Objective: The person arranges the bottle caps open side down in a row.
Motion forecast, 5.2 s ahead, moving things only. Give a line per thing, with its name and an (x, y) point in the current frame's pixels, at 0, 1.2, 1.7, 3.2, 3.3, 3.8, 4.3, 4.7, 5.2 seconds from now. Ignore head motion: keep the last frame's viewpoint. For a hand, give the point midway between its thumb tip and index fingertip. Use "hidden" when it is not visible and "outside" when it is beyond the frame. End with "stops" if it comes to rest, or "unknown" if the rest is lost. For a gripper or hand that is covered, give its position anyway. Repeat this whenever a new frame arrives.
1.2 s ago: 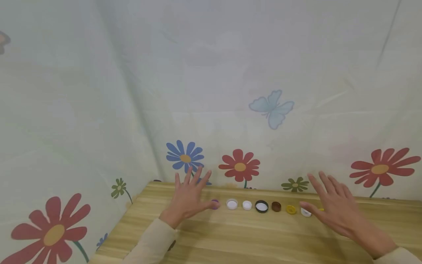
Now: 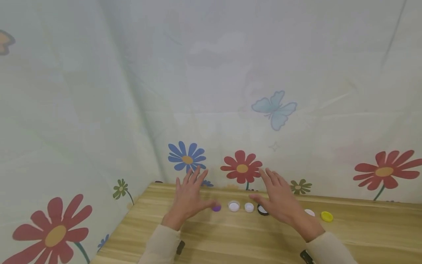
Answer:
left hand: (209, 185) (204, 189) (207, 189) (210, 205) (210, 205) (209, 207) (210, 204) (210, 202) (211, 200)
right hand: (251, 180) (226, 186) (222, 190) (212, 204) (212, 205) (211, 206) (212, 205) (213, 203) (213, 202)

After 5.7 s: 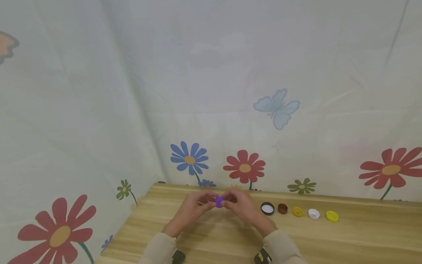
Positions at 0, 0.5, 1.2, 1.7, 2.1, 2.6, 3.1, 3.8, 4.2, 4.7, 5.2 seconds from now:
purple bottle cap: (220, 201) (218, 204) (219, 210) (218, 216) (216, 218) (216, 221) stops
left hand: (214, 198) (214, 202) (215, 209) (213, 216) (211, 219) (211, 219) (212, 220) (214, 213) (223, 204) (229, 203) (229, 205)
right hand: (217, 200) (217, 201) (216, 210) (216, 216) (214, 217) (214, 219) (215, 219) (218, 214) (230, 200) (236, 200) (236, 205)

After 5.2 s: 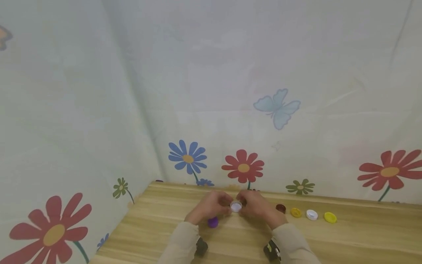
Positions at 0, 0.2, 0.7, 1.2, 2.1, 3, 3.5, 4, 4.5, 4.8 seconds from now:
translucent white bottle cap: (235, 207) (236, 206) (235, 204) (234, 201) (234, 204) (232, 205) (232, 208) (231, 213) (231, 219) (230, 220)
left hand: (227, 205) (227, 205) (226, 202) (226, 198) (227, 200) (227, 204) (228, 207) (226, 212) (226, 218) (226, 220)
right hand: (234, 205) (233, 204) (233, 202) (234, 201) (233, 201) (229, 206) (230, 208) (229, 213) (229, 218) (228, 220)

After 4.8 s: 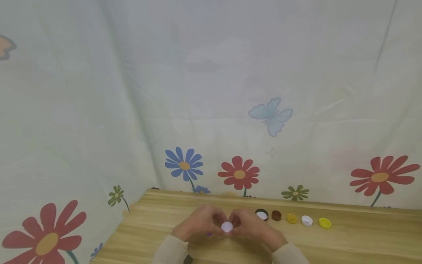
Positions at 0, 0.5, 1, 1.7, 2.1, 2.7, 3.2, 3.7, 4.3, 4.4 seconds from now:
left hand: (222, 227) (222, 228) (222, 228) (222, 229) (226, 221) (235, 210) (240, 210) stops
right hand: (225, 226) (226, 227) (226, 228) (225, 228) (231, 217) (241, 209) (245, 209) (244, 209) (243, 212) (243, 212)

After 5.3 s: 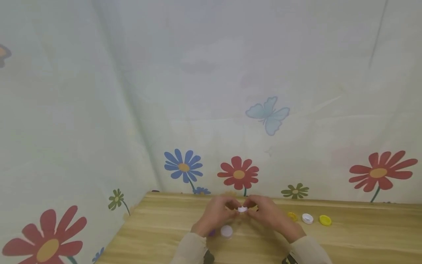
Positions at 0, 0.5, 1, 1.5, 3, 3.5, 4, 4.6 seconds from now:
white bottle cap with printed logo: (242, 209) (242, 206) (242, 207) (244, 211) (245, 223) (246, 229) (246, 233) (246, 235)
left hand: (234, 208) (236, 205) (236, 205) (238, 211) (240, 223) (241, 229) stops
right hand: (240, 208) (238, 207) (238, 204) (240, 210) (242, 222) (242, 228) (243, 230) (245, 227)

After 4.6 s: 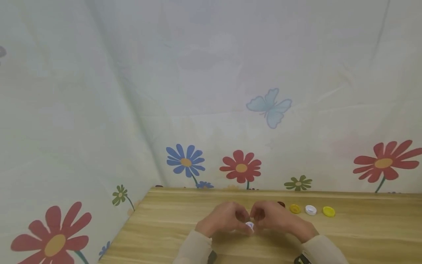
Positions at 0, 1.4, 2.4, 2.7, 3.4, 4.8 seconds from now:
left hand: (245, 223) (257, 207) (255, 209) (252, 207) (251, 207) (256, 209)
right hand: (248, 221) (263, 206) (260, 208) (258, 207) (257, 207) (261, 207)

